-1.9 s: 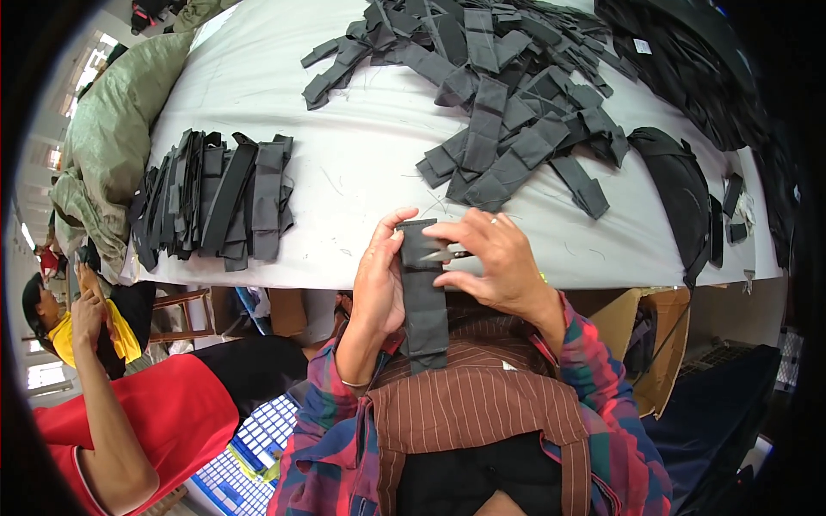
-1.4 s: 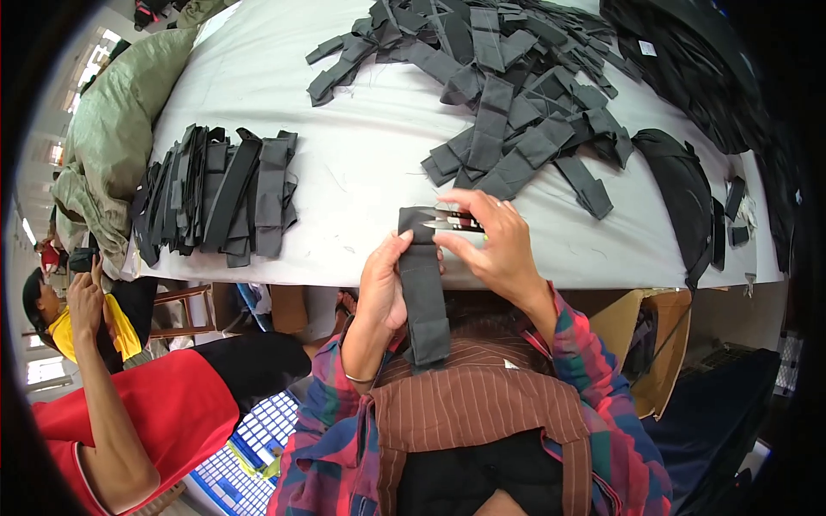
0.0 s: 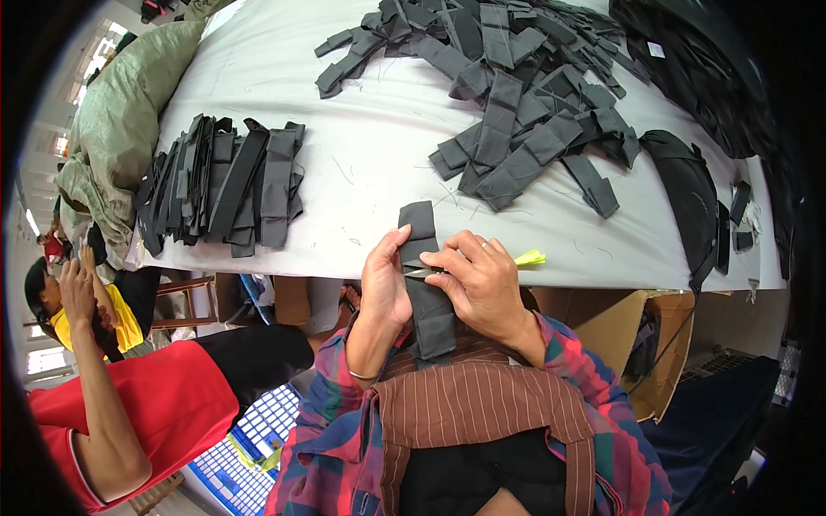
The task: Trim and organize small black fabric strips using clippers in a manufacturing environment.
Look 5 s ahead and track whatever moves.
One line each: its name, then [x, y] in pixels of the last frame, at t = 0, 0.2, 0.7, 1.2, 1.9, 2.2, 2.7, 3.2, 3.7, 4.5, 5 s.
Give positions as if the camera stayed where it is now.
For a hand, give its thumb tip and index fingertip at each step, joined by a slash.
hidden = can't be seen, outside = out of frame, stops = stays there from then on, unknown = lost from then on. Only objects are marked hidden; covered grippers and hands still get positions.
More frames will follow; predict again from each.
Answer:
black fabric strip: [427, 283] [427, 284] [452, 289] [429, 265] [423, 225] [440, 221] [417, 225] [419, 223] [395, 223] stops
thread clippers with yellow-green ribbon: [436, 271] [439, 269] [484, 226] [506, 241] [471, 248] [488, 242] [474, 243] [485, 244] [466, 246] [479, 243] [473, 243]
left hand: [404, 225]/[410, 228] [403, 227]/[411, 228] [431, 260]/[460, 251] [422, 289]/[451, 234] [425, 246]/[394, 194] [430, 253]/[422, 201] [398, 213]/[397, 204] [399, 207]/[411, 202] [395, 224]/[400, 210] [407, 242]/[386, 202] [414, 249]/[393, 206]
right hand: [432, 280]/[431, 260] [433, 275]/[434, 259] [455, 235]/[460, 230] [475, 257]/[475, 258] [460, 255]/[448, 236] [479, 253]/[467, 235] [477, 253]/[453, 235] [479, 248]/[457, 236] [479, 250]/[449, 233] [466, 243]/[465, 230] [464, 244]/[465, 235]

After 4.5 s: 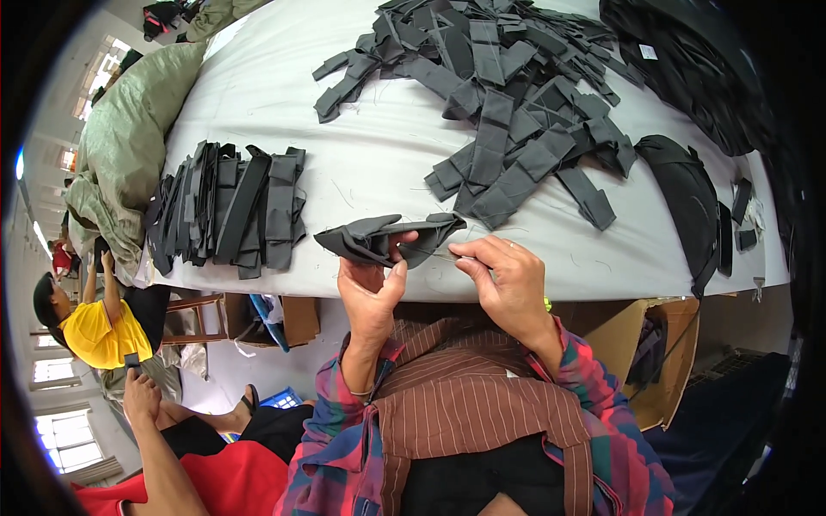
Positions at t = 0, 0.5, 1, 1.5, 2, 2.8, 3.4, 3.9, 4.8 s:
black fabric strip: [385, 239] [388, 241] [398, 244] [399, 246] [393, 236] [420, 270] [423, 274] [427, 276] [427, 297]
thread clippers with yellow-green ribbon: [472, 262] [467, 263] [456, 256] [452, 257] [452, 253] [469, 237] [467, 241] [460, 244] [464, 227]
left hand: [402, 263]/[382, 225] [409, 270]/[388, 229] [422, 276]/[396, 241] [421, 276]/[396, 238] [408, 254]/[385, 221] [422, 263]/[403, 222] [425, 266]/[408, 224] [428, 270]/[410, 225] [433, 293]/[429, 227]
right hand: [460, 263]/[459, 250] [458, 264]/[459, 254] [443, 258]/[443, 249] [441, 257]/[445, 254] [455, 254]/[452, 247] [471, 245]/[465, 226] [471, 247]/[466, 234] [462, 250]/[460, 239] [468, 231]/[462, 218]

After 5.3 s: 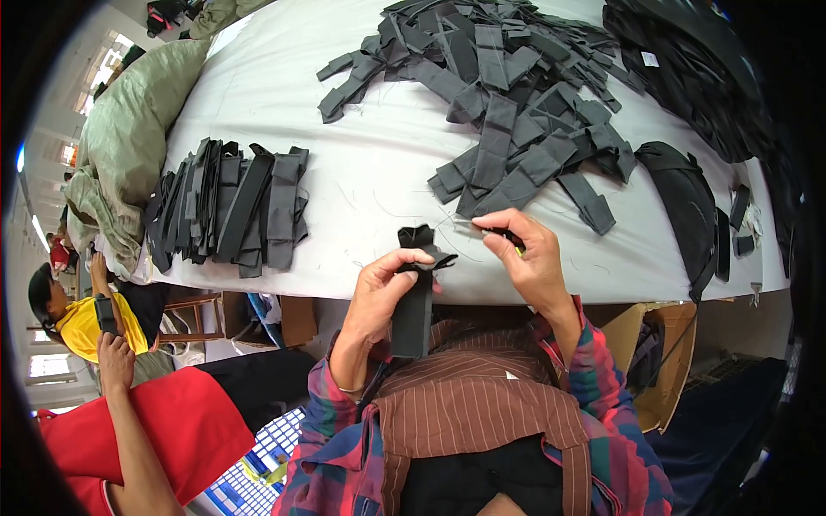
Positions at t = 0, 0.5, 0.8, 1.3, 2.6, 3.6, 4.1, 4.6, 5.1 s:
black fabric strip: [414, 286] [408, 274] [410, 276] [418, 276] [410, 281] [414, 280] [441, 274] [441, 265] [422, 261]
thread clippers with yellow-green ribbon: [494, 231] [457, 274] [455, 276] [458, 263] [464, 258] [458, 264] [472, 236] [486, 216] [466, 277]
left hand: [417, 277]/[432, 257] [415, 260]/[423, 248] [418, 262]/[426, 247] [420, 270]/[420, 226] [412, 264]/[407, 258] [420, 270]/[415, 240] [446, 295]/[413, 221] [436, 271]/[440, 260] [408, 240]/[420, 249]
right hand: [486, 240]/[481, 226] [461, 278]/[455, 267] [460, 280]/[452, 270] [459, 271]/[454, 262] [470, 261]/[462, 250] [458, 268]/[458, 261] [451, 233]/[457, 226] [463, 228]/[467, 228] [454, 279]/[440, 263]

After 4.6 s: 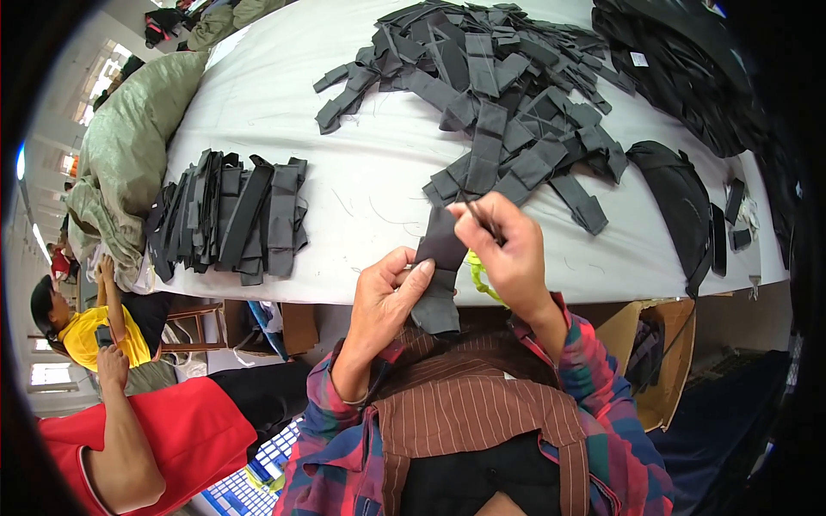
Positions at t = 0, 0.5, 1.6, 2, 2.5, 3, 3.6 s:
black fabric strip: [439, 268] [421, 265] [421, 272] [422, 273] [420, 260] [411, 245] [418, 251]
thread clippers with yellow-green ribbon: [481, 219] [464, 279] [463, 249] [463, 246] [491, 242] [474, 266] [465, 273]
left hand: [435, 275]/[439, 264] [407, 245]/[418, 253] [409, 251]/[414, 271] [411, 253]/[417, 270] [412, 267]/[393, 262] [412, 269]/[392, 266] [418, 272]/[401, 271]
right hand: [460, 231]/[463, 231] [452, 282]/[438, 266] [469, 252]/[460, 240] [465, 253]/[460, 241] [480, 250]/[477, 235] [467, 271]/[466, 258] [459, 281]/[460, 269]

